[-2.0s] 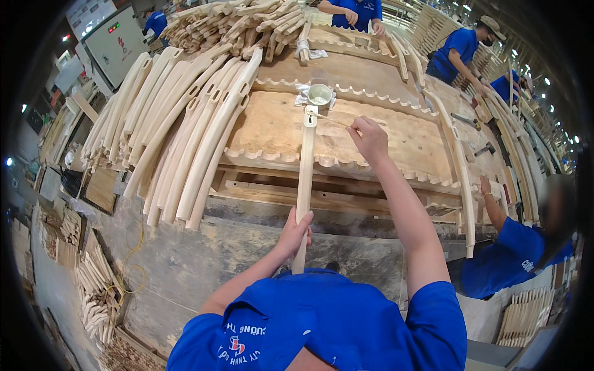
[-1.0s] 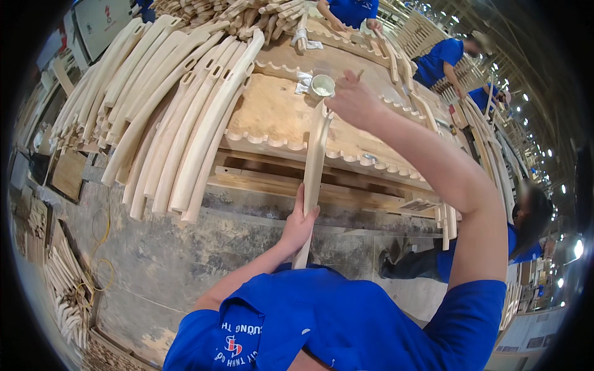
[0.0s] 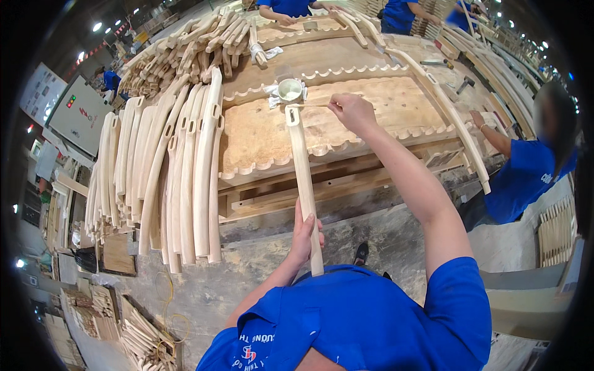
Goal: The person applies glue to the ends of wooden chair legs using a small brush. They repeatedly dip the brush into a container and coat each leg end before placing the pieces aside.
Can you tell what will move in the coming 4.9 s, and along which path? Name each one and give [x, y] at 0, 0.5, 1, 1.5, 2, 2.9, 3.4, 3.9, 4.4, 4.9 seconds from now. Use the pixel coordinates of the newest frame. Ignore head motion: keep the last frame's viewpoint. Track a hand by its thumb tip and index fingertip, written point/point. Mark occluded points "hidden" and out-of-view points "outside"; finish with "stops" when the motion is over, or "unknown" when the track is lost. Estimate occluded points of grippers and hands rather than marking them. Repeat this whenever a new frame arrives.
curved wooden chair leg: [303, 176] [302, 175] [302, 176] [303, 175] [383, 116] [443, 102] [448, 94] stops
curved wooden chair leg: [205, 153] [205, 153] [205, 153] [205, 153] [205, 153] [205, 153] [205, 153] [204, 140] [199, 145] [238, 138]
thin glue brush stick: [320, 106] [322, 102] [322, 120] [325, 114] [450, 156] [515, 228] [472, 186] [394, 133] [303, 92] [302, 96]
left hand: [311, 216]/[299, 199] [310, 216]/[299, 198] [310, 215]/[298, 198] [317, 216]/[308, 201] [399, 147]/[387, 124] [448, 94]/[435, 82] [300, 112]/[288, 93] [211, 221]/[188, 202] [206, 216]/[191, 194] [260, 239]/[236, 216]
right hand: [329, 105]/[334, 106] [329, 100]/[333, 100] [332, 118]/[334, 117] [333, 117]/[337, 115] [452, 175]/[451, 176] [509, 240]/[507, 243] [482, 173]/[480, 172] [329, 76]/[329, 77] [311, 85]/[312, 84] [316, 99]/[315, 98]

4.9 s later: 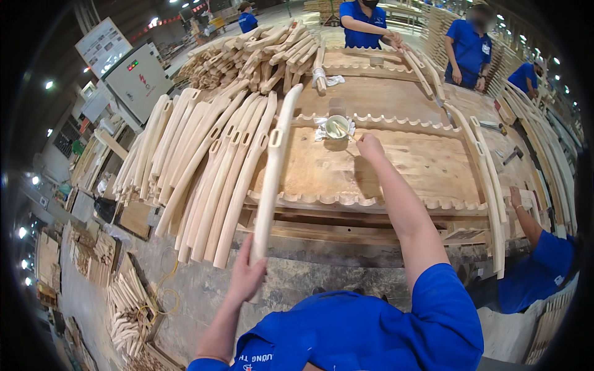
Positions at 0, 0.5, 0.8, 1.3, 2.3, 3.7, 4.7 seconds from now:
curved wooden chair leg: [273, 167] [288, 187] [284, 187] [290, 183] [292, 190] [270, 181] [270, 189]
thin glue brush stick: [349, 135] [348, 138] [344, 139] [355, 134] [319, 169] [366, 154] [366, 154]
small metal scraper blade: hidden hidden hidden hidden hidden [397, 195] [293, 171]
left hand: [266, 263]/[251, 235] [302, 274]/[291, 256] [309, 279]/[298, 262] [313, 274]/[307, 263] [308, 276]/[310, 277] [234, 274]/[221, 244] [228, 261]/[247, 277]
right hand: [361, 142]/[361, 141] [356, 146]/[358, 145] [351, 146]/[354, 146] [362, 136]/[365, 139] [340, 176]/[344, 182] [409, 197]/[410, 195] [292, 167]/[292, 168]

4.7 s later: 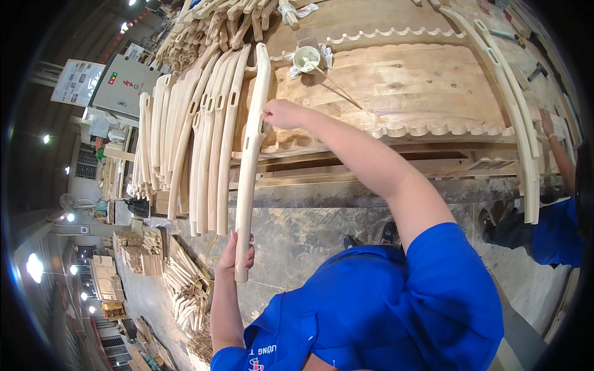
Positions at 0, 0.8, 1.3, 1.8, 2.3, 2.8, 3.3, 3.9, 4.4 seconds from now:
curved wooden chair leg: [250, 148] [250, 148] [236, 138] [242, 148] [241, 148] [240, 148] [236, 131] [250, 152] [268, 155]
small metal scraper blade: [265, 124] [266, 122] [284, 109] [278, 118] [270, 125] [267, 125] [294, 103] [352, 87] [392, 93]
left hand: [230, 229]/[252, 240] [230, 227]/[251, 239] [220, 237]/[206, 232] [221, 241]/[221, 231] [216, 237]/[230, 233] [214, 236]/[229, 231] [211, 233]/[194, 218] [227, 246]/[241, 239] [261, 245]/[292, 246]
right hand: [265, 119]/[267, 120] [267, 116]/[268, 115] [287, 103]/[285, 102] [293, 116]/[281, 116] [280, 119]/[272, 123] [275, 120]/[268, 122] [305, 93]/[296, 91] [367, 85]/[359, 79] [405, 101]/[402, 92]

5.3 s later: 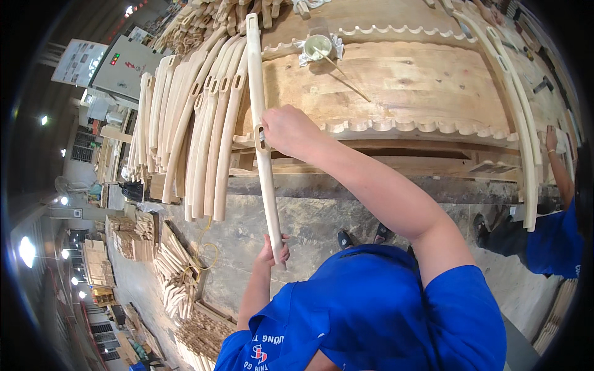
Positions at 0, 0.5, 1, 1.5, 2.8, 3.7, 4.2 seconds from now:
curved wooden chair leg: [262, 137] [263, 139] [267, 139] [268, 138] [251, 132] [259, 116] [277, 115]
thin glue brush stick: [342, 73] [342, 73] [342, 73] [342, 73] [342, 73] [342, 73] [336, 58]
small metal scraper blade: [263, 135] hidden hidden hidden [427, 93] [429, 98] [429, 98]
left hand: [259, 231]/[289, 234] [268, 233]/[295, 235] [268, 230]/[295, 236] [270, 231]/[296, 237] [235, 227]/[256, 239] [287, 214]/[272, 217] [311, 225]/[307, 220]
right hand: [272, 132]/[272, 134] [275, 142]/[276, 140] [278, 139]/[277, 135] [278, 129]/[275, 129] [437, 96]/[436, 96] [363, 86]/[367, 73] [355, 62]/[356, 61]

